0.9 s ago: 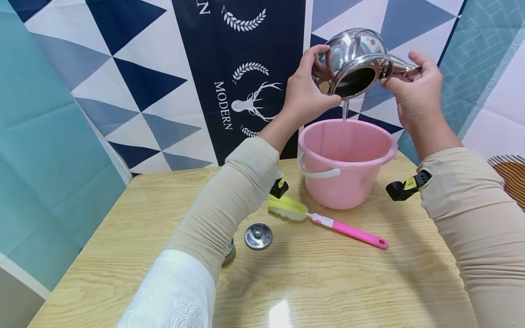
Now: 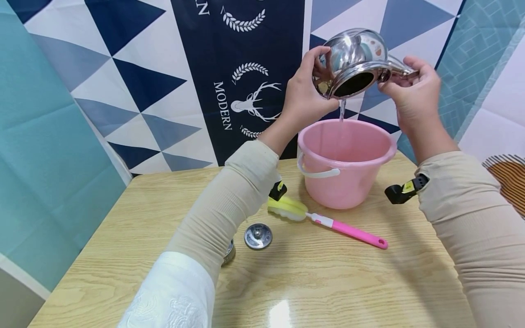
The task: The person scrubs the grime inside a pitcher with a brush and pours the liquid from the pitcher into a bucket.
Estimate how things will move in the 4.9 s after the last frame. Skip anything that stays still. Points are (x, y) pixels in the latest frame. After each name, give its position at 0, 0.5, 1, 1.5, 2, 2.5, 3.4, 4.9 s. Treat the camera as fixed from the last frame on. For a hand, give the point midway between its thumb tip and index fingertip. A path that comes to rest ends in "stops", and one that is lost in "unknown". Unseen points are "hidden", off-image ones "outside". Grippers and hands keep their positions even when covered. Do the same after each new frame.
stainless steel teapot: (353, 63) (344, 73) (341, 90) (339, 95) (334, 103) (334, 104) (334, 97) (338, 96)
left hand: (343, 73) (338, 83) (334, 97) (332, 101) (326, 112) (326, 113) (321, 110) (322, 108)
right hand: (399, 69) (385, 82) (371, 109) (370, 114) (377, 100) (377, 89) (377, 94) (376, 106)

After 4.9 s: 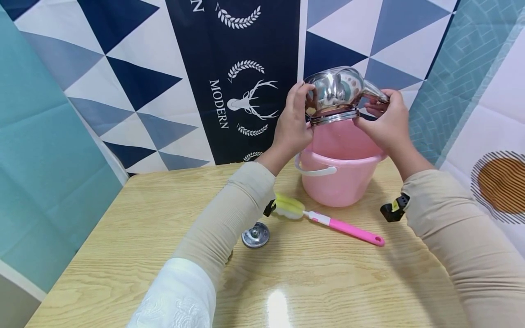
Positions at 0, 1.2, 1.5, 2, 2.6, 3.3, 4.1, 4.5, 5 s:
stainless steel teapot: (335, 94) (331, 108) (330, 99) (321, 105) (280, 128) (249, 150) (230, 184) (232, 192) (230, 196)
left hand: (319, 106) (323, 111) (319, 106) (305, 99) (265, 114) (233, 133) (219, 169) (222, 179) (220, 184)
right hand: (372, 104) (364, 123) (368, 110) (365, 97) (325, 109) (290, 133) (264, 172) (265, 182) (270, 182)

